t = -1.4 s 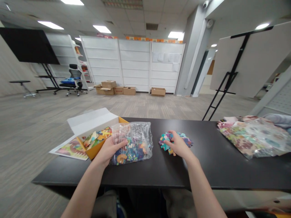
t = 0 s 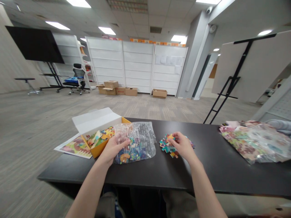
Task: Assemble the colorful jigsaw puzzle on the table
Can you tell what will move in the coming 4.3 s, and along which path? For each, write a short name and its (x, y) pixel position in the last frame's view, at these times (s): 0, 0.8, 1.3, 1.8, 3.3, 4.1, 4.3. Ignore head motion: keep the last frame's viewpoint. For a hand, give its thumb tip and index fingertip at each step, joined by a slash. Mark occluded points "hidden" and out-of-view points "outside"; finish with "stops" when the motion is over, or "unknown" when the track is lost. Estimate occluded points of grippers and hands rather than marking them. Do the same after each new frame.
clear plastic bag: (135, 142) (141, 144) (140, 142) (138, 142) (146, 145) (146, 147) (145, 145)
left hand: (132, 140)/(129, 136) (138, 142)/(134, 138) (137, 141)/(134, 134) (133, 140)/(131, 136) (139, 136)/(138, 136) (141, 144)/(137, 138) (141, 141)/(136, 137)
right hand: (168, 138)/(171, 137) (145, 155)/(145, 151) (141, 153)/(141, 144) (157, 138)/(158, 136) (140, 155)/(138, 151) (148, 146)/(148, 142) (147, 144)/(145, 139)

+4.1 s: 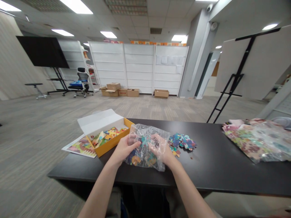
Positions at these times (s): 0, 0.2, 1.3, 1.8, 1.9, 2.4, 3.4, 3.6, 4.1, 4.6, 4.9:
clear plastic bag: (147, 147) (146, 144) (129, 131) (129, 132) (131, 133) (132, 133) (146, 136) (149, 139) (157, 142) (164, 145) (158, 138)
left hand: (143, 143)/(139, 138) (142, 141)/(138, 137) (119, 130)/(117, 133) (120, 131)/(118, 133) (120, 131)/(119, 133) (123, 132)/(121, 133) (136, 133)/(134, 135) (141, 135)/(139, 137) (147, 136)/(145, 141) (151, 137)/(149, 139) (146, 133)/(144, 136)
right hand: (150, 145)/(149, 141) (149, 143)/(147, 138) (163, 147)/(160, 144) (165, 154)/(159, 144) (165, 152)/(159, 144) (165, 144)/(161, 136) (162, 140)/(159, 141) (157, 149)/(154, 144) (156, 147)/(156, 149) (147, 154)/(144, 151) (160, 142)/(161, 136)

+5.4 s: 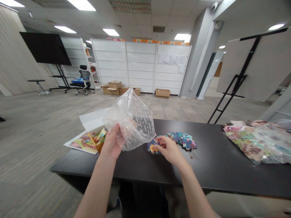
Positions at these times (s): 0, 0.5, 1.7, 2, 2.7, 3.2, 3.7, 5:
clear plastic bag: (130, 121) (140, 123) (253, 140) stops
blue puzzle piece with orange arch: (154, 148) (153, 150) (153, 150) (153, 150) (145, 144) (152, 145) (143, 142) (130, 149)
dark blue multicolored puzzle piece: hidden hidden hidden hidden hidden hidden (170, 147) (165, 159)
left hand: (120, 124)/(119, 124) (130, 126)/(129, 125) (152, 142)/(151, 142) (156, 152)/(153, 143) (149, 149)/(150, 136) (156, 151)/(156, 136) (146, 146)/(147, 134) (134, 154)/(135, 145)
right hand: (155, 146)/(155, 142) (154, 144)/(154, 136) (283, 154)/outside (217, 127)/(218, 122) (173, 132)/(171, 132) (159, 146)/(158, 142) (172, 147)/(171, 144) (166, 156)/(168, 155)

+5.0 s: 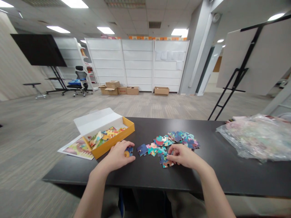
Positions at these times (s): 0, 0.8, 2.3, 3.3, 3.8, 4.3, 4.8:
dark blue multicolored puzzle piece: (166, 160) (155, 157) (188, 158) stops
pink-purple puzzle piece: hidden hidden (188, 145) (190, 143) (202, 154) (203, 154) (205, 155)
left hand: (133, 157)/(134, 147) (141, 145)/(140, 141) (164, 152)/(162, 145) (163, 148)/(160, 138) (171, 157)/(170, 151) (165, 158)/(164, 150) (172, 168)/(173, 157)
right hand: (167, 157)/(170, 157) (159, 152)/(159, 152) (185, 164)/(184, 155) (193, 142)/(194, 144) (201, 144)/(202, 145) (189, 140)/(192, 139) (176, 161)/(173, 152)

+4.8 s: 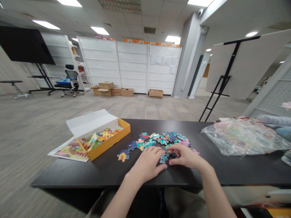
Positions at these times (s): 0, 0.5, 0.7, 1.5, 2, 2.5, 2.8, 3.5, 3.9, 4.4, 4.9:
reddish-brown puzzle piece: hidden hidden hidden hidden hidden hidden hidden (184, 143) (185, 140) (174, 143) (160, 156)
blue puzzle piece: hidden hidden hidden (163, 153) (154, 156) hidden hidden hidden hidden hidden hidden
left hand: (166, 166)/(167, 155) (155, 167)/(157, 160) (157, 164)/(157, 155) (163, 156)/(161, 144) (153, 158)/(155, 154) (166, 163)/(165, 155) (168, 163)/(166, 151) (169, 163)/(165, 152) (169, 163)/(165, 152) (164, 158)/(160, 147) (160, 164)/(161, 150)
right hand: (170, 159)/(167, 151) (182, 139)/(182, 137) (182, 140)/(182, 138) (166, 157)/(166, 153) (182, 146)/(183, 144) (184, 149)/(184, 147) (187, 144)/(187, 145) (183, 144)/(185, 142) (184, 140)/(187, 140) (173, 146)/(173, 140) (169, 157)/(166, 147)

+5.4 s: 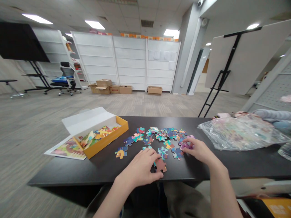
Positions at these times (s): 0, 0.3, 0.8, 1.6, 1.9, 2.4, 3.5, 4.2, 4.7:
reddish-brown puzzle piece: (160, 165) (158, 159) (156, 159) stops
pink puzzle piece: (186, 145) (188, 144) (189, 146) (191, 140) (192, 137) stops
blue puzzle piece: (147, 148) (147, 148) (147, 148) hidden hidden hidden (146, 138) (131, 154) hidden
navy and teal puzzle piece: hidden hidden hidden (167, 132) (167, 134) (167, 136) (161, 137) (145, 156) (145, 156)
left hand: (161, 175)/(162, 161) (159, 166)/(160, 157) (153, 164)/(158, 157) (160, 150)/(159, 148) (160, 146)/(159, 144) (156, 145)/(157, 138) (146, 139)/(144, 137) (135, 147)/(133, 147) (136, 145)/(138, 143)
right hand: (183, 148)/(183, 144) (185, 146)/(184, 142) (190, 149)/(184, 145) (165, 138)/(164, 130) (165, 139)/(162, 133) (169, 141)/(166, 135) (162, 138)/(163, 134) (149, 152)/(147, 143) (149, 150)/(146, 141)

